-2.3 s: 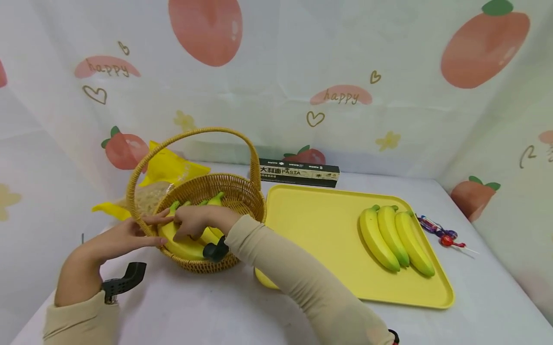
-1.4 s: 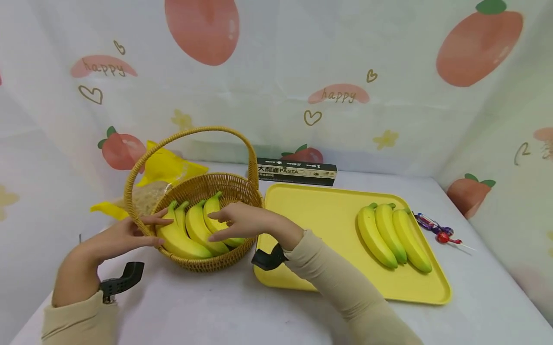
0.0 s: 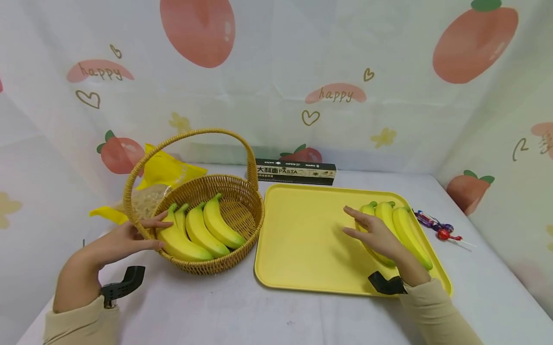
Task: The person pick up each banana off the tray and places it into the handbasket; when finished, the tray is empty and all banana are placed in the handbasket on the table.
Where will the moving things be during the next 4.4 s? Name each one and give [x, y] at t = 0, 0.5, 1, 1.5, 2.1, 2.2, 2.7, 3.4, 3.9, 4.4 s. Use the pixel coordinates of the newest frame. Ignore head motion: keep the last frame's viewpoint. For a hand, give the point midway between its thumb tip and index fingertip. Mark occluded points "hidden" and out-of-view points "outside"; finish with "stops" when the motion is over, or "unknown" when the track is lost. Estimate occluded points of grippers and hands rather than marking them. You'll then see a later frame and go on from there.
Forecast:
yellow banana: [368, 238] [369, 234] [368, 234] [363, 233] [353, 230] [352, 230] [337, 221] [280, 208] [224, 211] [202, 217]
right hand: [343, 220] [357, 220] [357, 222] [359, 224] [350, 227] [349, 227] [333, 221] [278, 213] [222, 213] [196, 215]

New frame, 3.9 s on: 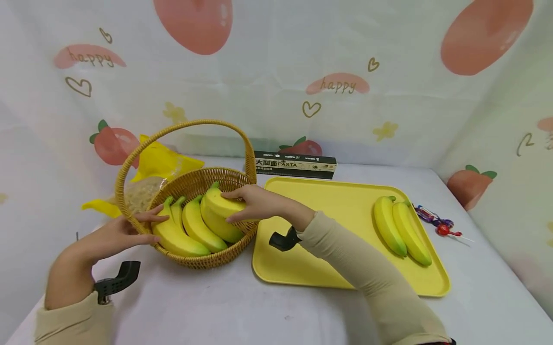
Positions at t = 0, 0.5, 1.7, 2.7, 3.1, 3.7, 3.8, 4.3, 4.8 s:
yellow banana: [222, 207] [199, 213] [189, 221] stops
right hand: [220, 208] [193, 210] [184, 217] [267, 215] [308, 219] [357, 219] [363, 216] [376, 213] [376, 218]

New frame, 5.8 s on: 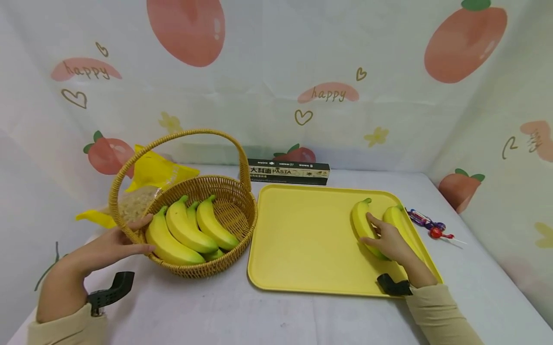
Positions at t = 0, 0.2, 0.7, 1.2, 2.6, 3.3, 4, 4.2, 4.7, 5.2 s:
yellow banana: [364, 229] [361, 227] [344, 225] [308, 218] [217, 208] [204, 220] stops
right hand: [363, 227] [363, 225] [343, 224] [309, 222] [213, 209] [200, 217] [224, 213] [242, 212] [278, 211] [323, 214]

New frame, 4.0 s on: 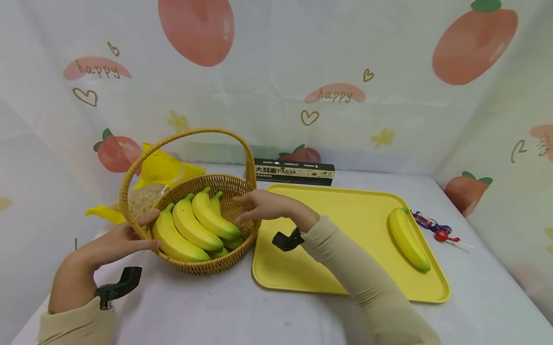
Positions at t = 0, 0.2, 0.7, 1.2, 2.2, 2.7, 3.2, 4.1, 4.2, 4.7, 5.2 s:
yellow banana: [405, 240] [405, 240] [405, 240] [405, 240] [403, 239] [403, 239] [402, 239] [399, 235] [395, 232] [378, 224] [355, 219]
right hand: [230, 212] [248, 211] [283, 210] [328, 215] [400, 218] [409, 228] [403, 233] [400, 229] [397, 228] [380, 225] [357, 220]

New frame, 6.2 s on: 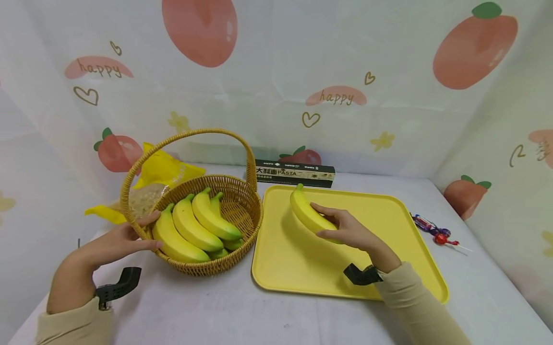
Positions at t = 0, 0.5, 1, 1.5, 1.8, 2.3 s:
yellow banana: [309, 216] [283, 216] [249, 211] [228, 204] stops
right hand: [311, 220] [285, 221] [252, 215] [225, 204] [220, 205] [218, 205]

